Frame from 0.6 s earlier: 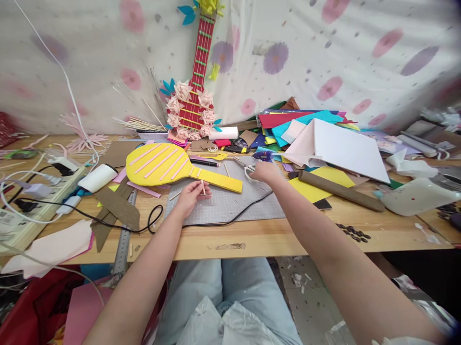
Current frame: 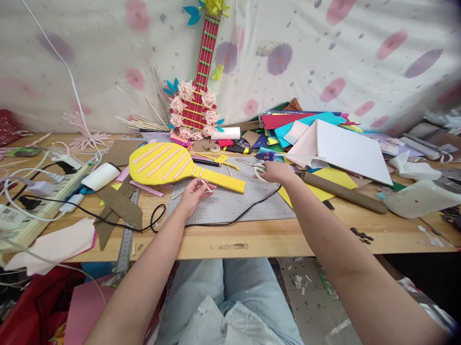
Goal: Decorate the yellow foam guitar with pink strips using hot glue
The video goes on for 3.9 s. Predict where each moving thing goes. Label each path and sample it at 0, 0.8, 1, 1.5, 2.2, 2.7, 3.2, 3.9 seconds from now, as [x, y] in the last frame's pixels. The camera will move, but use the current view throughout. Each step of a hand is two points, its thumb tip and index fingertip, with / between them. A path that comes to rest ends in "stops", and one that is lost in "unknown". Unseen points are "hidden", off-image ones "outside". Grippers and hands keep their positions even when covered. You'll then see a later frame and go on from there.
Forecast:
white-handled scissors: [256, 169] [215, 185] [214, 185] [211, 185] [214, 183] [214, 184] [215, 183] [212, 180]
left hand: [209, 184]/[207, 183] [204, 184]/[206, 184] [201, 184]/[204, 185] [198, 185]/[201, 189] [199, 183]/[201, 191] [200, 184]/[203, 192] [201, 184]/[202, 195] [198, 183]/[202, 186]
right hand: [253, 176]/[263, 170] [211, 193]/[220, 185] [210, 194]/[219, 185] [207, 195]/[217, 186] [211, 194]/[220, 185] [213, 195]/[223, 186] [213, 196]/[220, 186] [211, 189]/[221, 183]

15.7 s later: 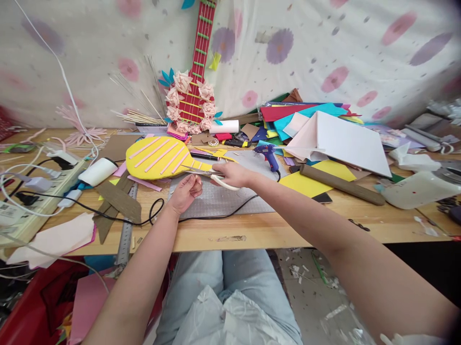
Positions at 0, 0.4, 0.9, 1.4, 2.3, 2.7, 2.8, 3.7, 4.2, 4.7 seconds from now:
white-handled scissors: [210, 174] [209, 177] [211, 176] [210, 175] [252, 154] stops
short pink strip: [197, 176] [196, 179] [197, 178] [196, 178] [199, 168] [205, 166] [206, 166] stops
left hand: [197, 176]/[200, 185] [197, 176]/[195, 187] [196, 175]/[198, 186] [196, 173]/[200, 185] [201, 164]/[201, 164] [209, 167]/[209, 169] [207, 164]/[207, 167] [189, 154]/[187, 154] [191, 158]/[192, 159] [186, 157]/[187, 156]
right hand: [211, 182]/[215, 178] [209, 187]/[213, 181] [212, 184]/[218, 181] [210, 184]/[213, 179] [226, 160]/[226, 149] [205, 175]/[200, 160] [206, 173]/[201, 157] [207, 174]/[207, 156] stops

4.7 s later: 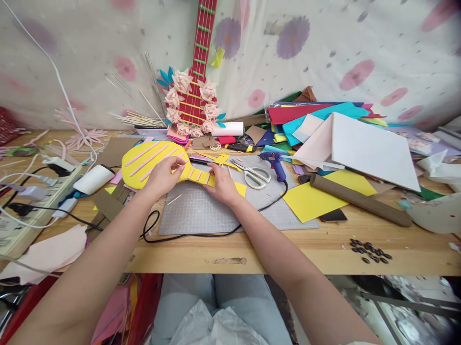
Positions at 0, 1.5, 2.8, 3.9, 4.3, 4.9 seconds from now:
short pink strip: [200, 176] [200, 176] [200, 176] [198, 176] [189, 169] [189, 170]
left hand: [184, 168]/[185, 166] [149, 178]/[156, 187] [193, 176]/[189, 174] [195, 184]/[199, 172] [185, 177]/[192, 167] [185, 179]/[191, 168]
right hand: [207, 185]/[207, 165] [232, 175]/[233, 169] [237, 165]/[236, 170] stops

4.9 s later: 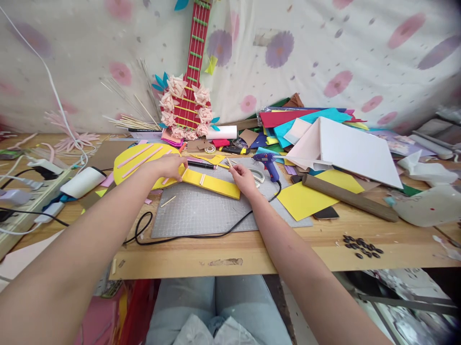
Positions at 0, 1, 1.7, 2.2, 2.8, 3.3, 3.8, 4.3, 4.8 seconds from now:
short pink strip: [184, 171] [198, 177] [183, 172] [184, 173] [190, 175] [195, 177] [192, 175] hidden hidden
left hand: [180, 180]/[186, 169] [197, 186]/[201, 174] [182, 181]/[185, 169] [181, 182]/[186, 168] [202, 189]/[204, 175] [195, 182]/[198, 173] [191, 183]/[195, 173] [199, 181]/[200, 172] [205, 190]/[207, 177]
right hand: [230, 168]/[229, 173] [230, 168]/[230, 173] [229, 168]/[229, 173] [229, 168]/[229, 173] [229, 168]/[229, 173] [228, 168]/[230, 173] [229, 168]/[229, 173] [217, 177]/[219, 178] [239, 162]/[231, 171]

